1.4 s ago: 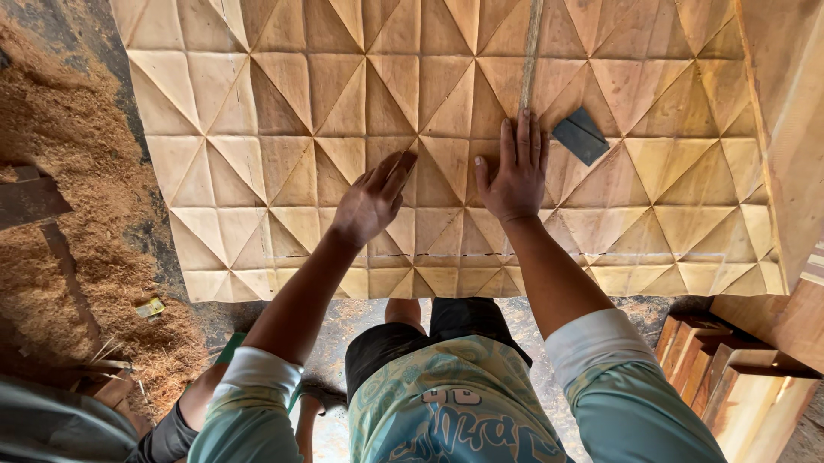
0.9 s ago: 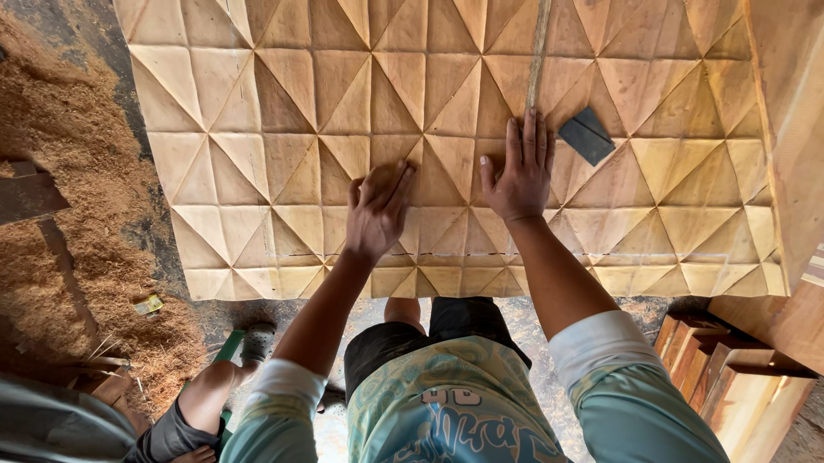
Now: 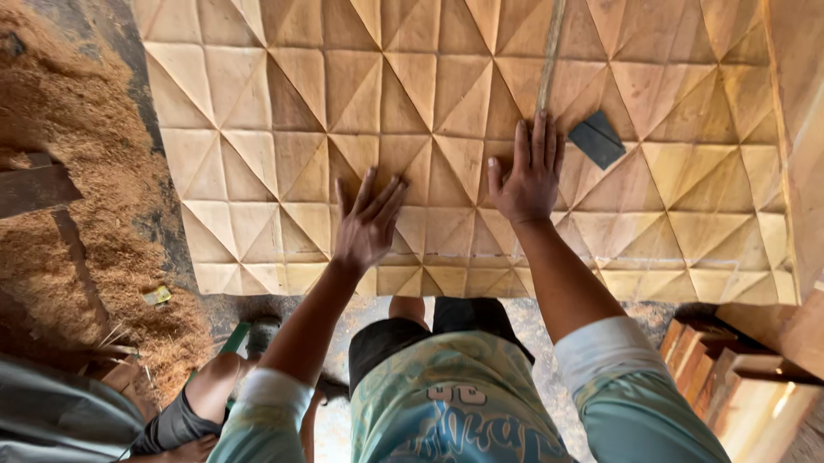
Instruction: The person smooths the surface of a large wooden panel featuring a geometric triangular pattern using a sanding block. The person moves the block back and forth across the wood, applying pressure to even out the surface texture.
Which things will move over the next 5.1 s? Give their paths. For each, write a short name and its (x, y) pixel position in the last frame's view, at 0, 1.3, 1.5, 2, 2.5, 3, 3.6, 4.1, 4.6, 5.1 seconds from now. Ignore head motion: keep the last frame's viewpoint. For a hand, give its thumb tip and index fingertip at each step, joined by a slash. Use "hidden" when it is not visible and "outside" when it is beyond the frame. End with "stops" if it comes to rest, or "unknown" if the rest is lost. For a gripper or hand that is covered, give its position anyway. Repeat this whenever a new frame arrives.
left hand: (405, 193)/(414, 165) (412, 198)/(415, 168) (415, 203)/(416, 171) (426, 204)/(425, 172) (423, 193)/(424, 161) (423, 193)/(423, 162) (423, 208)/(422, 178) (439, 191)/(428, 155) (372, 133)/(349, 86) (360, 126)/(335, 75)
right hand: (495, 158)/(524, 121) (493, 156)/(522, 120) (493, 158)/(523, 122) (495, 157)/(524, 121) (494, 156)/(524, 119) (494, 159)/(524, 122) (496, 158)/(526, 120) (498, 157)/(530, 120) (399, 203)/(424, 165) (359, 186)/(410, 158)

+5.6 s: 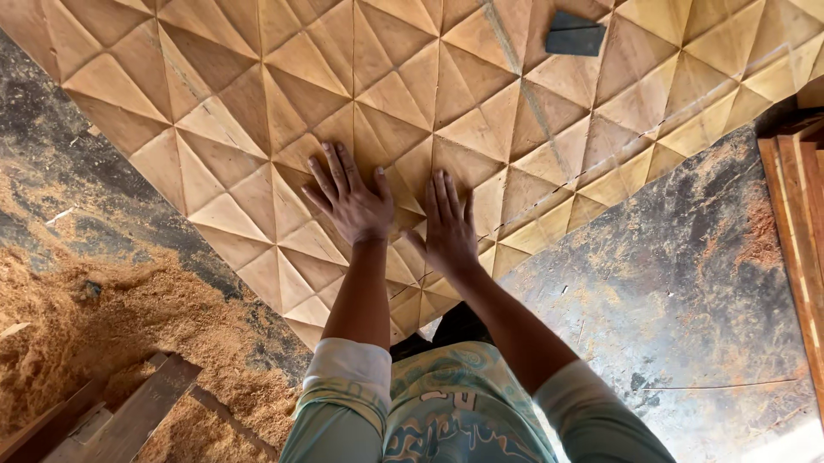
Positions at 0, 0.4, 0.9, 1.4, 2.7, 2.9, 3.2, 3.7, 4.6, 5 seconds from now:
right hand: (402, 215)/(431, 164) (404, 214)/(435, 164) (418, 223)/(437, 168) (419, 224)/(440, 170) (422, 218)/(436, 166) (425, 220)/(437, 170) (424, 220)/(436, 171) (426, 217)/(438, 171) (402, 208)/(432, 160) (396, 221)/(432, 176)

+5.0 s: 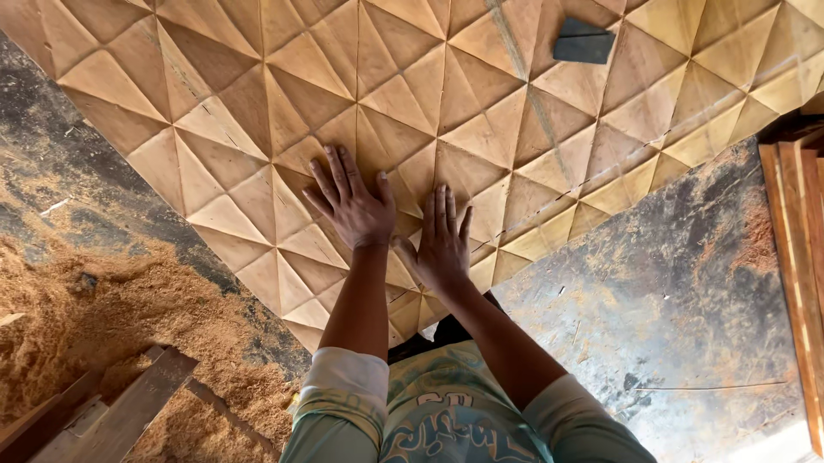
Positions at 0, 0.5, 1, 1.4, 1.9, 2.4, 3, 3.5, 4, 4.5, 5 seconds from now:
small folded reddish-brown sandpaper: hidden hidden hidden (446, 170) (441, 205) (441, 170) (437, 196) (440, 156) (436, 191) (438, 203) (440, 173)
right hand: (398, 228)/(435, 183) (390, 226)/(433, 182) (387, 229)/(431, 181) (438, 180)/(455, 153) (435, 199)/(442, 196) (439, 178)/(448, 179) (435, 169)/(443, 168) (436, 170)/(446, 172) (435, 175)/(443, 177) (437, 180)/(445, 185) (438, 184)/(447, 183)

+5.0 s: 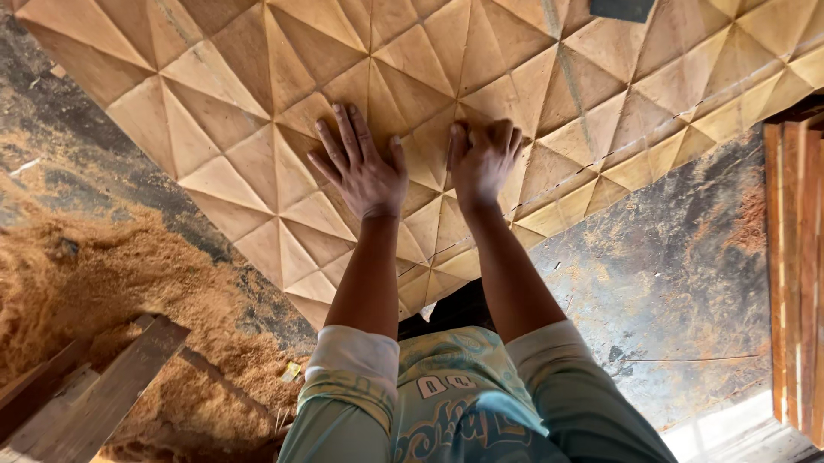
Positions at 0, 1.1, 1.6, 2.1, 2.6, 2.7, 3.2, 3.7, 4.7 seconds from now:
small folded reddish-brown sandpaper: (457, 139) (462, 127) (457, 158) (449, 187) (460, 148) (467, 179) (477, 161) (470, 135) (512, 143)
right hand: (454, 150)/(464, 151) (460, 128)/(470, 129) (454, 142)/(463, 142) (454, 149)/(464, 153) (457, 145)/(470, 143) (462, 149)/(476, 145) (472, 144)/(487, 147) (465, 130)/(475, 129) (506, 138)/(517, 143)

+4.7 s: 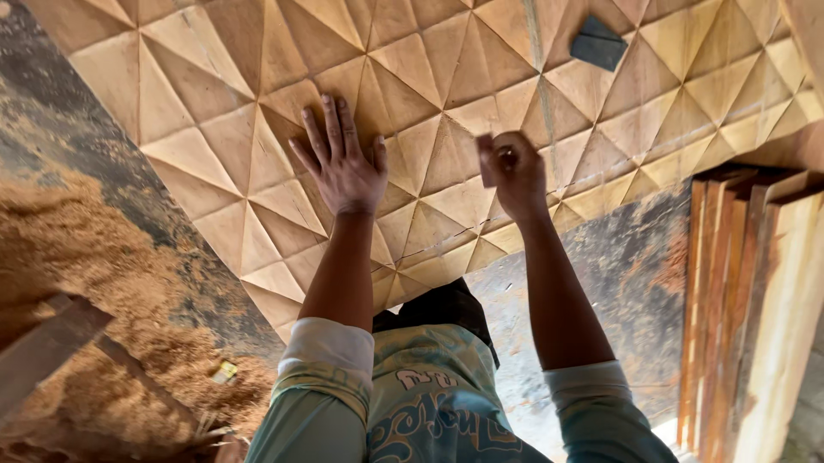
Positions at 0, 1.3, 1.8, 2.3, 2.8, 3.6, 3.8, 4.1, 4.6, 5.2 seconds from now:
small folded reddish-brown sandpaper: (487, 161) (455, 175) (431, 185) (459, 173) (444, 188) (476, 180) (462, 186) (455, 189) (464, 187) (445, 190)
right hand: (482, 155)/(491, 161) (440, 185)/(464, 174) (436, 186)/(462, 174) (439, 186)/(465, 174) (445, 188)/(471, 180) (460, 189)/(488, 181) (460, 192)/(487, 181) (460, 191)/(485, 180) (443, 198)/(469, 191) (444, 192)/(463, 184)

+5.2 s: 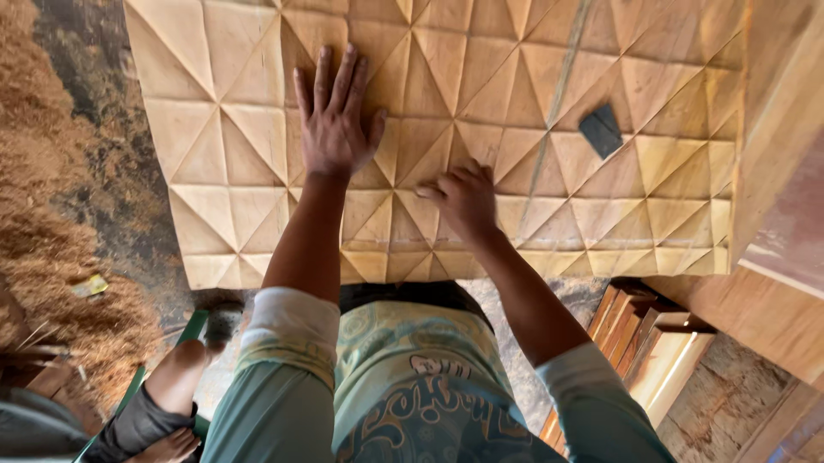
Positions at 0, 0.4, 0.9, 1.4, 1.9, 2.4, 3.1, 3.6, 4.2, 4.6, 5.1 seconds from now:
small folded reddish-brown sandpaper: (426, 189) (452, 195) (456, 190) (436, 180) (434, 186) (444, 195) (446, 187) (453, 159) (444, 167) (439, 185) (437, 181)
right hand: (424, 191)/(445, 192) (442, 197)/(471, 202) (447, 192)/(475, 197) (424, 184)/(453, 187) (433, 185)/(450, 199) (443, 187)/(447, 193) (447, 167)/(452, 168) (448, 156)/(454, 161) (442, 159)/(449, 166) (440, 173)/(447, 182) (438, 164)/(444, 168)

